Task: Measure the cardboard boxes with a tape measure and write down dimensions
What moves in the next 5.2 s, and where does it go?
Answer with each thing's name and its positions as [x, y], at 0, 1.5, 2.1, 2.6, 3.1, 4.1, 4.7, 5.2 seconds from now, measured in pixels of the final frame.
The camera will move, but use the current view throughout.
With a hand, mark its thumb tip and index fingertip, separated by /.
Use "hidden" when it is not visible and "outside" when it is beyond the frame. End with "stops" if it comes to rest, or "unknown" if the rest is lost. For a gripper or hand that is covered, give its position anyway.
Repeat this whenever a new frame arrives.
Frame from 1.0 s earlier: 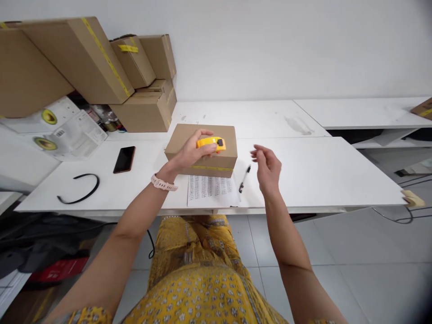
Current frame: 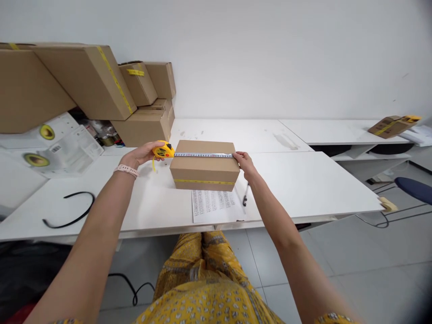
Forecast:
yellow tape measure: [163, 151] [164, 149] [207, 198] [211, 190] [189, 190] [206, 194] [222, 204] [222, 204]
cardboard box with yellow tape: [205, 166] [205, 166] [205, 166] [205, 166] [205, 166] [209, 154] stops
left hand: [166, 145]/[169, 147] [168, 143]/[170, 145] [208, 186]/[213, 187] [213, 173]/[216, 181] [191, 178]/[191, 176] [212, 188]/[207, 180] [229, 197]/[223, 192] [231, 200]/[223, 192]
right hand: [233, 153]/[236, 155] [231, 154]/[233, 156] [221, 137]/[222, 141] [215, 140]/[215, 146] [234, 126]/[228, 132] [231, 133]/[225, 129] [230, 134]/[220, 134] [223, 134]/[222, 136]

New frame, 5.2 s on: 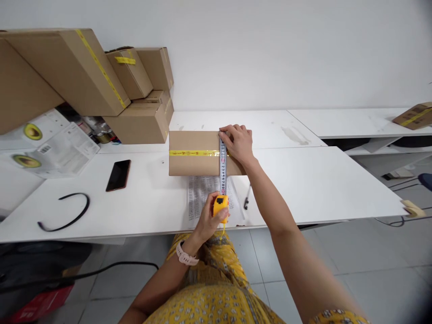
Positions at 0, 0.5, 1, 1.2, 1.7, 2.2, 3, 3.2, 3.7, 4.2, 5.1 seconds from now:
yellow tape measure: [221, 207] [220, 207] [157, 191] [163, 195] [159, 200] [210, 247] [194, 159] [196, 157] [212, 151] stops
cardboard box with yellow tape: [207, 154] [207, 153] [205, 158] [205, 166] [203, 162] [215, 154] stops
black and white pen: [247, 197] [247, 197] [247, 197] [247, 197] [247, 197] [247, 197] [247, 197] [247, 197] [247, 197] [257, 190] [256, 213]
left hand: [229, 208]/[221, 196] [228, 209]/[221, 196] [156, 189]/[152, 182] [155, 189]/[160, 185] [163, 202]/[154, 189] [215, 267]/[214, 224] [208, 172]/[201, 155] [213, 174]/[203, 154] [226, 167]/[219, 150] [228, 208]/[231, 194] [228, 195]/[234, 194]
right hand: [221, 131]/[220, 132] [222, 130]/[221, 132] [222, 140]/[223, 140] [225, 156]/[224, 150] [229, 170]/[225, 165] [272, 192]/[258, 198] [238, 196]/[239, 188] [237, 196]/[239, 188] [240, 205]/[240, 197] [260, 199]/[258, 187] [243, 194]/[244, 197]

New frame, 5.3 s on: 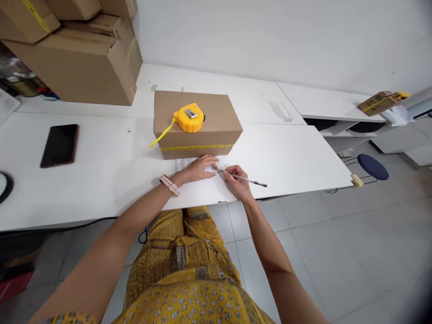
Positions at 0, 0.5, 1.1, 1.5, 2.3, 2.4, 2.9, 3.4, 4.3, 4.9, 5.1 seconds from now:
black and white pen: [244, 179] [234, 156] [232, 156] [230, 156] [232, 157] [232, 156] [233, 157] [233, 159] stops

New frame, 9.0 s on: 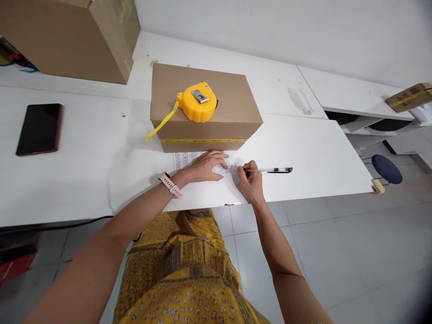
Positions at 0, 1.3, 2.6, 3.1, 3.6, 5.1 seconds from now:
yellow tape measure: [198, 102] [215, 107] [120, 85] [121, 94] [217, 165] [106, 130]
black and white pen: [267, 170] [234, 175] stops
left hand: [218, 176]/[226, 170] [236, 99]/[224, 90] [111, 58]/[124, 76] [107, 77]/[132, 90] [237, 157]/[233, 163] [117, 137]/[113, 117]
right hand: [237, 168]/[242, 173] [271, 139]/[258, 132] [243, 94]/[242, 108] [251, 79]/[258, 98] unknown

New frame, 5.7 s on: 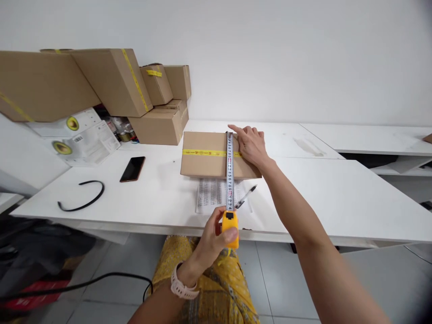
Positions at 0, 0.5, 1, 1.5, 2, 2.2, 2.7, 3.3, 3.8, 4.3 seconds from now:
yellow tape measure: [230, 229] [225, 225] [194, 221] [209, 233] [213, 221] [196, 197] [186, 188] stops
black and white pen: [246, 196] [246, 196] [246, 196] [246, 196] [246, 196] [244, 198] [251, 191] [267, 199] [279, 198] [268, 203]
left hand: [238, 228]/[233, 212] [229, 228]/[229, 211] [194, 228]/[198, 201] [213, 243]/[218, 219] [214, 232]/[210, 198] [203, 206]/[195, 182] [191, 194]/[189, 181] [248, 237]/[245, 212] [246, 232]/[248, 211] [246, 232]/[248, 211]
right hand: [239, 136]/[229, 127] [236, 137]/[227, 131] [243, 135]/[237, 126] [251, 132]/[243, 133] [228, 205]/[222, 203] [255, 190]/[246, 187] [268, 194]/[265, 196] [246, 196]/[250, 198] [259, 192]/[261, 196] [250, 195]/[253, 197]

